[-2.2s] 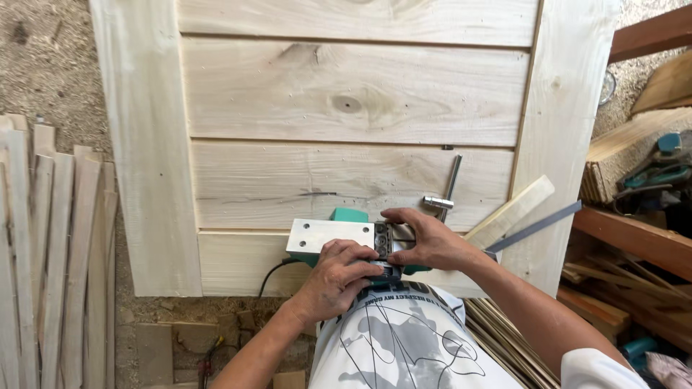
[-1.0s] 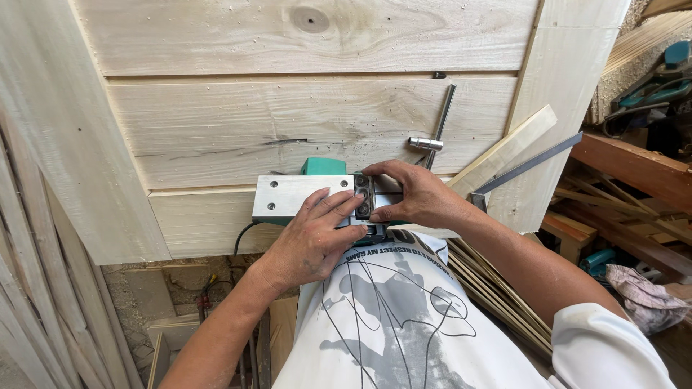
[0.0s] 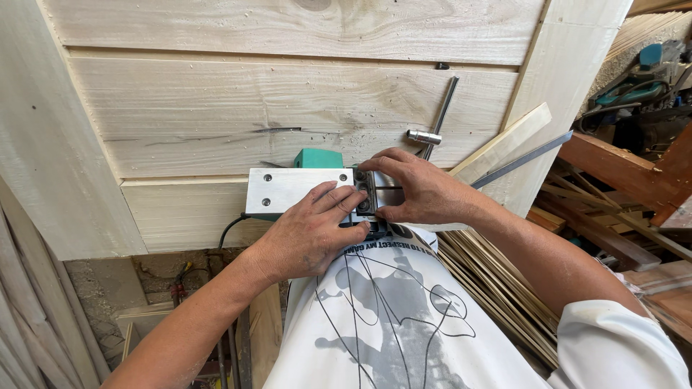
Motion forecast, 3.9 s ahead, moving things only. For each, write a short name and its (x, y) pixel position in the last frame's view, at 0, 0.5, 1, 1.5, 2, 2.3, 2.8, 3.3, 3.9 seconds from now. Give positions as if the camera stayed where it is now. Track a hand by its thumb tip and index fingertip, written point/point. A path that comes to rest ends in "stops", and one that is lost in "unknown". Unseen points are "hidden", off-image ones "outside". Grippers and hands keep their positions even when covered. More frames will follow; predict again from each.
left hand: (348, 241)/(364, 231) (350, 241)/(365, 229) (351, 234)/(362, 232) (352, 236)/(361, 236) (351, 235)/(360, 229) (355, 237)/(371, 216) (358, 243)/(366, 198) (361, 245)/(366, 204) (364, 253)/(364, 205)
right hand: (379, 216)/(361, 170) (380, 210)/(364, 167) (380, 213)/(358, 159) (379, 213)/(344, 159) (380, 159)/(372, 148) (368, 159)/(375, 159) (366, 157)/(378, 162) (364, 163)/(376, 167) (366, 164)/(374, 168)

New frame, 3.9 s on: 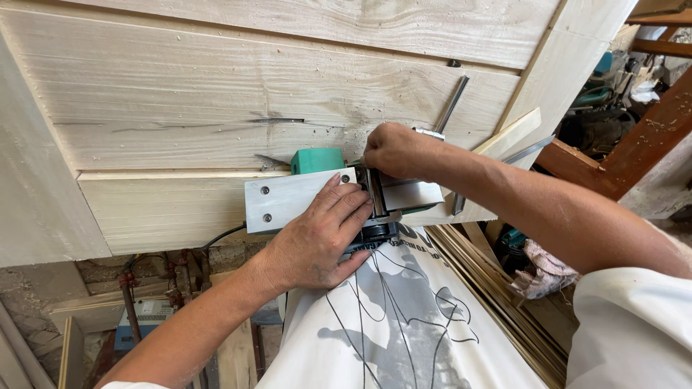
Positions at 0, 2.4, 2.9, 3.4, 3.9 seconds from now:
green electric hand planer: (336, 197) (310, 204) (323, 208) (324, 200) (322, 200)
left hand: (366, 256)/(369, 207) (332, 263)/(339, 240) (356, 256)/(358, 214) (360, 249)/(362, 205) (358, 250)/(364, 205)
right hand: (365, 162)/(371, 166) (339, 167)/(345, 166) (384, 215)/(364, 171) (371, 214)/(343, 165) (374, 200)/(352, 159)

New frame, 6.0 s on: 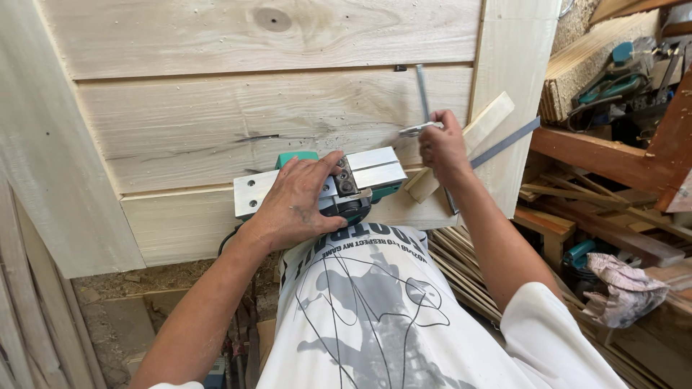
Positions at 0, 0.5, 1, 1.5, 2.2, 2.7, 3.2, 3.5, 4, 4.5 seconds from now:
green electric hand planer: (320, 186) (322, 198) (330, 202) (330, 207) (330, 202) (320, 190) (318, 190) (317, 187) (322, 193) (325, 190)
metal T-handle socket wrench: (426, 123) (348, 168) (341, 173) (350, 176) (378, 141) (370, 121) (390, 123) stops
left hand: (342, 229)/(342, 153) (330, 244)/(342, 172) (321, 242)/(351, 159) (316, 243)/(350, 167) (313, 233)/(347, 178) (348, 247)/(346, 183) (342, 229)/(344, 180) (339, 228)/(342, 180) (344, 235)/(344, 188) (346, 225)/(344, 207)
right hand: (423, 131)/(428, 120) (357, 177)/(358, 163) (352, 184)/(350, 170) (358, 189)/(354, 175) (381, 154)/(383, 144) (371, 127)/(373, 123) (390, 125)/(400, 122) (345, 161)/(344, 157) (346, 171)/(351, 167) (359, 168)/(353, 165)

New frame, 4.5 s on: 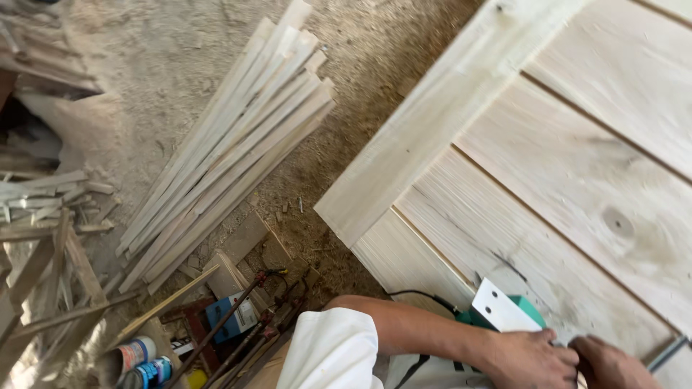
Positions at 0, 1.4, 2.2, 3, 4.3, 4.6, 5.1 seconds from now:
green electric hand planer: (535, 344) (553, 355) (547, 351) (552, 355) (555, 357) stops
left hand: outside/(554, 382) outside/(591, 383) outside/(579, 383) outside/(599, 386) outside/(593, 383) outside/(597, 385) outside/(598, 386)
right hand: (577, 361)/(573, 353) (602, 354)/(607, 361) (575, 369)/(590, 364) (578, 366)/(582, 354) (587, 364)/(586, 359) (584, 362)/(588, 361) (583, 366)/(591, 366)

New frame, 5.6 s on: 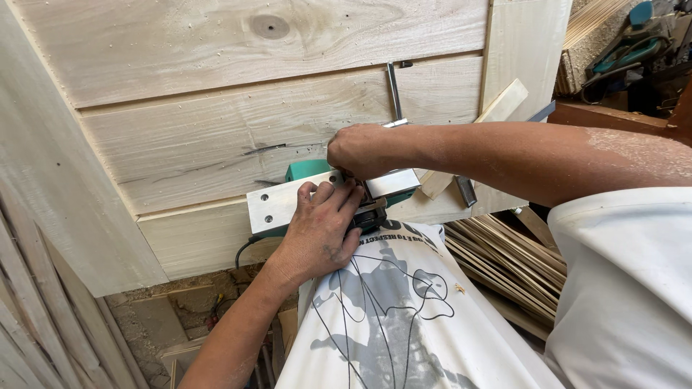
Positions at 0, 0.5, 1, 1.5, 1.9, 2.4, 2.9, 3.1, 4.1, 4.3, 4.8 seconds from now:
left hand: (355, 235)/(356, 189) (354, 236)/(354, 194) (351, 176)/(353, 162) (358, 197)/(357, 167) (353, 188)/(359, 168) (354, 185)/(354, 172) (354, 181)/(346, 176) (353, 175)/(350, 175) (338, 237)/(339, 222) (351, 241)/(359, 225) (353, 235)/(361, 225)
right hand: (349, 173)/(351, 168) (349, 180)/(354, 172) (365, 180)/(367, 178) (367, 195)/(365, 190) (363, 200)/(362, 199) (370, 198)/(369, 188) (371, 204)/(372, 191) (361, 207)/(361, 196) (352, 210)/(346, 207) (354, 213)/(349, 204) (352, 205)/(342, 201)

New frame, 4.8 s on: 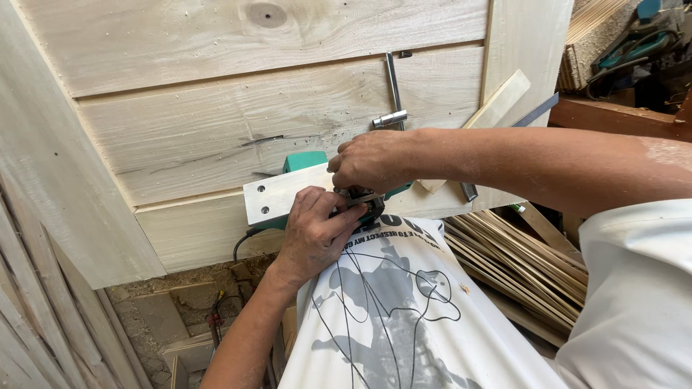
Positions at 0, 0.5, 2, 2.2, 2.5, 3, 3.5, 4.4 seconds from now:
left hand: (358, 220)/(366, 209) (357, 224)/(363, 208) (347, 228)/(349, 214) (345, 228)/(347, 216) (347, 227)/(349, 215) (356, 225)/(358, 214) (358, 224)/(362, 212) (354, 224)/(360, 207)
right hand: (357, 190)/(347, 186) (362, 188)/(349, 184) (364, 167)/(360, 151) (365, 185)/(350, 151) (358, 198)/(345, 150) (362, 196)/(346, 153) (363, 195)/(345, 152) (351, 175)/(347, 171)

